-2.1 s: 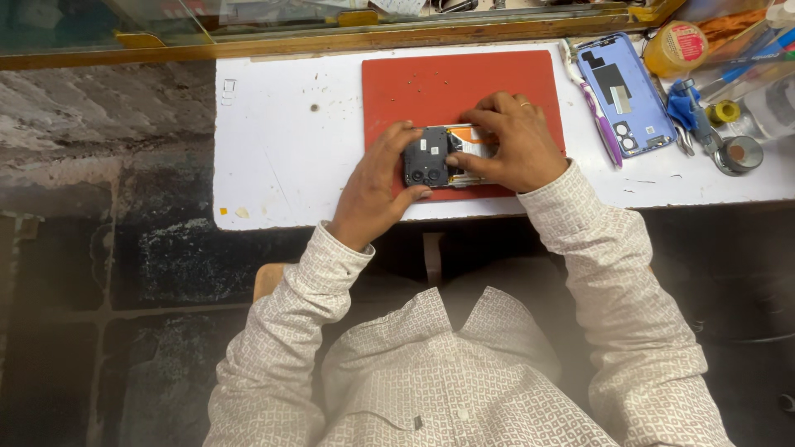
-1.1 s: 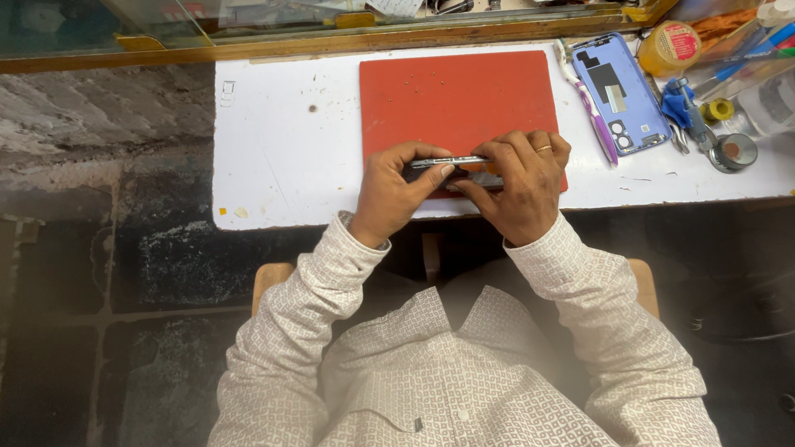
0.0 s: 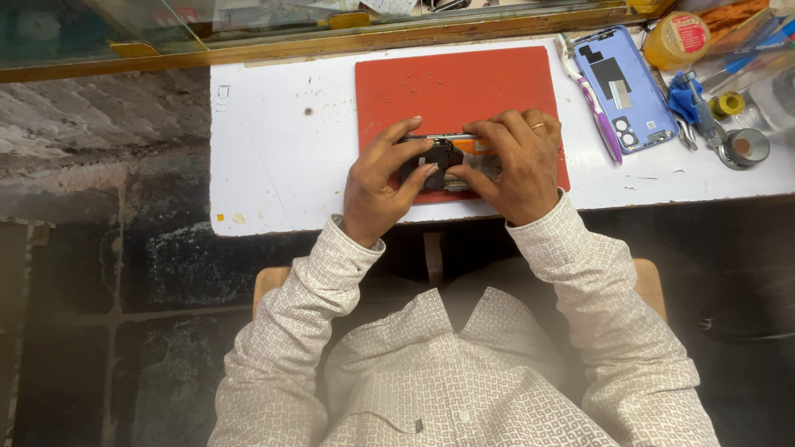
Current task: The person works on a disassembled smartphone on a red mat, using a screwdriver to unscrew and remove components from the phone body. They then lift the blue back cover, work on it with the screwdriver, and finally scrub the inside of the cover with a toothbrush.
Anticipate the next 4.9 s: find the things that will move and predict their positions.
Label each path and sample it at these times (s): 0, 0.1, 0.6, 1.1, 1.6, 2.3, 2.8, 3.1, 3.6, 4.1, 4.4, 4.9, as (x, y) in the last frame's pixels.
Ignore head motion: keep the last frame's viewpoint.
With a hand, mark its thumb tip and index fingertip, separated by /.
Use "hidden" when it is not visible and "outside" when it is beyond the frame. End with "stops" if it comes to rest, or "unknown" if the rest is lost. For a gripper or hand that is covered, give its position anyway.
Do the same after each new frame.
disassembled smartphone body: (465, 161) (464, 163) (470, 162) (466, 164) (466, 168) (455, 172) (420, 174) (413, 176) (405, 157) (410, 153) (403, 151) (412, 156)
left hand: (433, 170)/(428, 143) (432, 172)/(429, 146) (441, 179)/(439, 162) (436, 174)/(434, 155) (432, 170)/(431, 142) (421, 173)/(422, 157) (369, 178)/(379, 161) (363, 180)/(376, 168) (358, 153)/(365, 142) (362, 151)/(369, 139) (359, 150)/(366, 138) (364, 156)/(370, 148)
right hand: (447, 175)/(470, 130) (446, 177)/(470, 131) (467, 174)/(474, 128) (465, 175)/(470, 132) (463, 179)/(470, 140) (438, 190)/(454, 152) (388, 175)/(396, 163) (382, 177)/(393, 168) (380, 154)/(385, 144) (380, 149)/(384, 139) (378, 146)/(377, 139) (382, 139)/(387, 135)

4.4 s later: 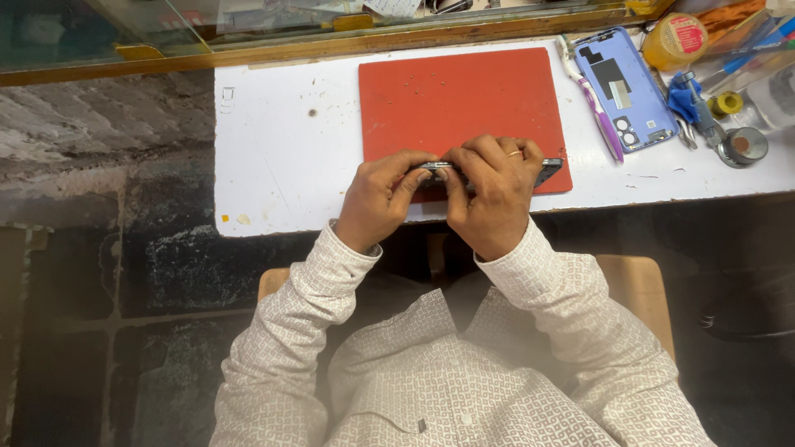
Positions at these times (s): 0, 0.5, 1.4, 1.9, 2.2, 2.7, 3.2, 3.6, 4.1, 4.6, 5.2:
disassembled smartphone body: (472, 174) (474, 185) (414, 140) (397, 140) (391, 143) (403, 174) (424, 180) (426, 186) (426, 189) (421, 202) (421, 202)
grey precision screwdriver: (706, 118) (706, 118) (706, 118) (706, 118) (706, 118) (706, 118) (690, 118) (678, 118) (752, 102) (486, 114) (476, 115)
left hand: (426, 172)/(433, 160) (422, 175)/(427, 167) (399, 158)/(401, 141) (391, 158)/(392, 142) (380, 163)/(358, 106) (388, 212)/(373, 147) (387, 217)/(375, 155) (391, 221)/(376, 159) (393, 214)/(380, 159) (357, 169)/(361, 156) (360, 168)/(363, 155)
right hand: (448, 169)/(449, 163) (446, 161)/(451, 156) (414, 154)/(411, 105) (406, 152)/(400, 106) (390, 135)/(389, 103) (404, 167)/(404, 140) (636, 119)/(641, 107) (670, 128)/(683, 109) (720, 118)/(731, 101) (469, 122)/(475, 106) (461, 126)/(464, 110)

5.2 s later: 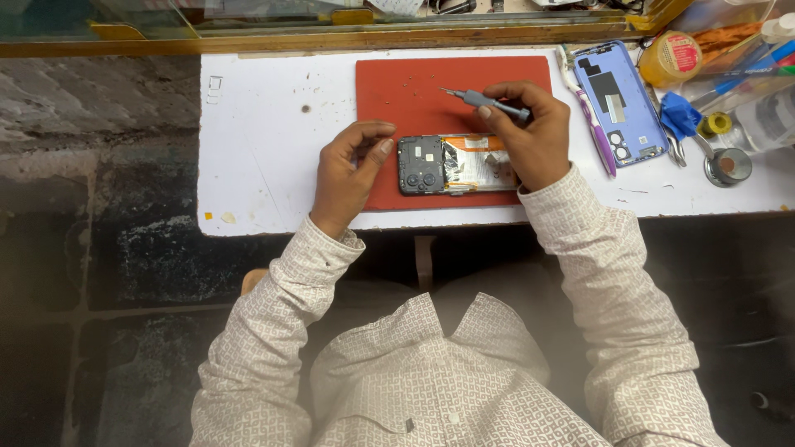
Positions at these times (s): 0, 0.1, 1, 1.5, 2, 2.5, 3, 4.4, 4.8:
grey precision screwdriver: (489, 104) (489, 115) (483, 147) (491, 157) (497, 161) (497, 162) (504, 158) (480, 191) (452, 180)
left hand: (389, 143)/(393, 131) (394, 141)/(398, 129) (424, 145)/(423, 145) (429, 157)/(425, 154) (434, 161)/(430, 159) (434, 165)/(432, 161) (442, 174)/(438, 169) (419, 140)/(423, 148) (419, 142)/(424, 148)
right hand: (484, 110)/(488, 95) (489, 125)/(491, 107) (481, 159)/(485, 141) (491, 168)/(493, 151) (496, 174)/(497, 156) (498, 176)/(499, 154) (501, 167)/(528, 137) (478, 202)/(491, 170) (450, 197)/(465, 160)

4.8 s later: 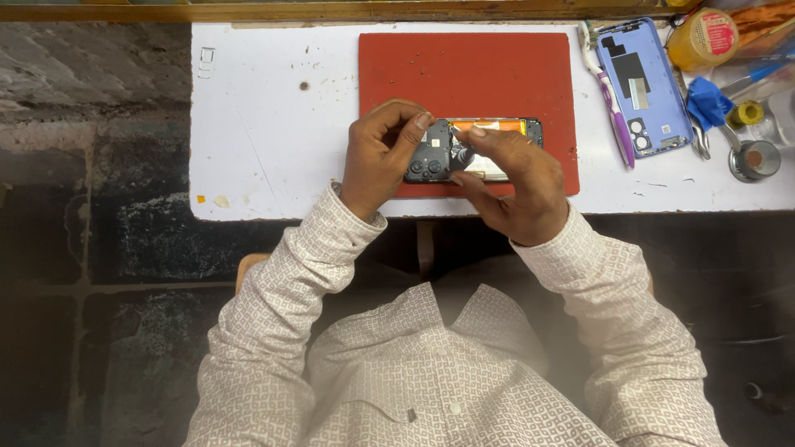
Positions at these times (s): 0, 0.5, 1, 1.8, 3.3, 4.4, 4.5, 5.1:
grey precision screwdriver: (462, 155) (460, 154) (464, 152) (456, 158) (427, 107) (461, 127) (461, 127) (493, 131)
left hand: (426, 117)/(431, 125) (425, 118)/(430, 124) (422, 119)/(427, 124) (413, 115)/(418, 113) (380, 104)/(371, 80) (389, 108)/(397, 106) (392, 108)/(398, 109) (422, 126)/(423, 127)
right hand: (457, 177)/(474, 137) (452, 175)/(464, 125) (455, 179)/(470, 127) (456, 181)/(467, 134) (441, 128)/(431, 116) (484, 147)/(475, 133) (486, 149)/(477, 134) (513, 141)/(519, 105)

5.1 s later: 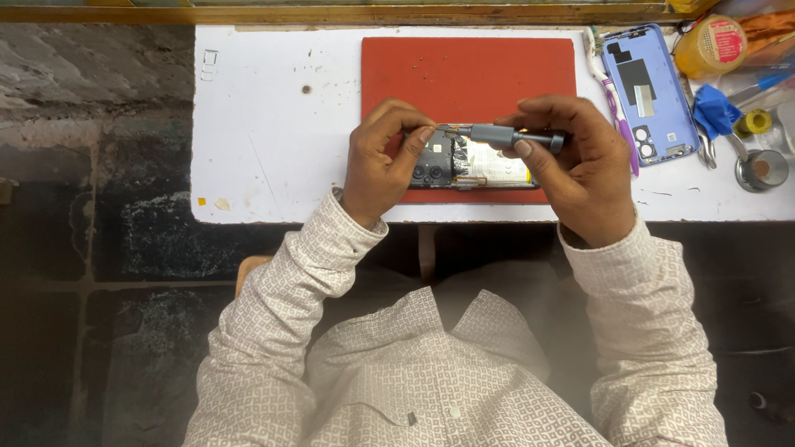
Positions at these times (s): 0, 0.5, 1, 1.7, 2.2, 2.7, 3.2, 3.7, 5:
grey precision screwdriver: (501, 135) (506, 126) (506, 125) (512, 123) (507, 116) (497, 119) (475, 106) (457, 101) (468, 95)
left hand: (429, 128)/(430, 130) (436, 131)/(435, 133) (438, 134)/(437, 136) (443, 140)/(443, 139) (424, 116)/(434, 113) (423, 115)/(431, 112) (418, 114)/(426, 110) (413, 110)/(421, 109) (411, 110)/(416, 108)
right hand: (521, 145)/(527, 110) (523, 130)/(572, 111) (520, 133)/(575, 111) (506, 133)/(576, 108) (504, 128)/(563, 100) (491, 132)/(535, 97) (473, 124)/(502, 72) (457, 113)/(466, 62) (451, 120)/(482, 57)

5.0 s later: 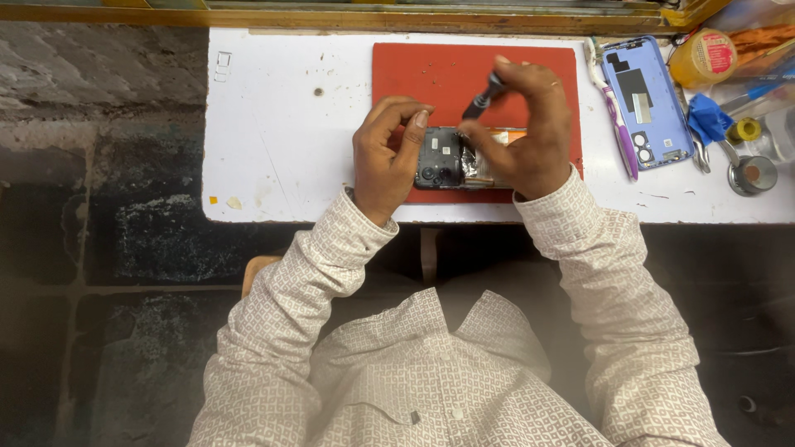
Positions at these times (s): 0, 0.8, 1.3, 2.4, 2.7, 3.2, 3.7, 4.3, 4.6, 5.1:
grey precision screwdriver: (481, 101) (478, 101) (485, 74) (488, 116) (487, 134) (493, 135) (499, 134) (501, 153) (473, 174) (466, 172)
left hand: (425, 114)/(428, 112) (425, 114)/(429, 111) (415, 109)/(421, 107) (423, 111)/(424, 112) (431, 116)/(431, 123) (426, 117)/(435, 121) (429, 121)/(439, 123) (379, 103)/(421, 104) (365, 100)/(400, 98) (371, 99)/(405, 99)
right hand: (462, 125)/(496, 64) (461, 118)/(488, 74) (493, 75)/(500, 63) (514, 130)/(523, 125) (510, 149)/(517, 144) (513, 148)/(530, 141) (517, 140)/(546, 118) (508, 158)/(538, 132) (475, 179)/(483, 153) (465, 179)/(469, 152)

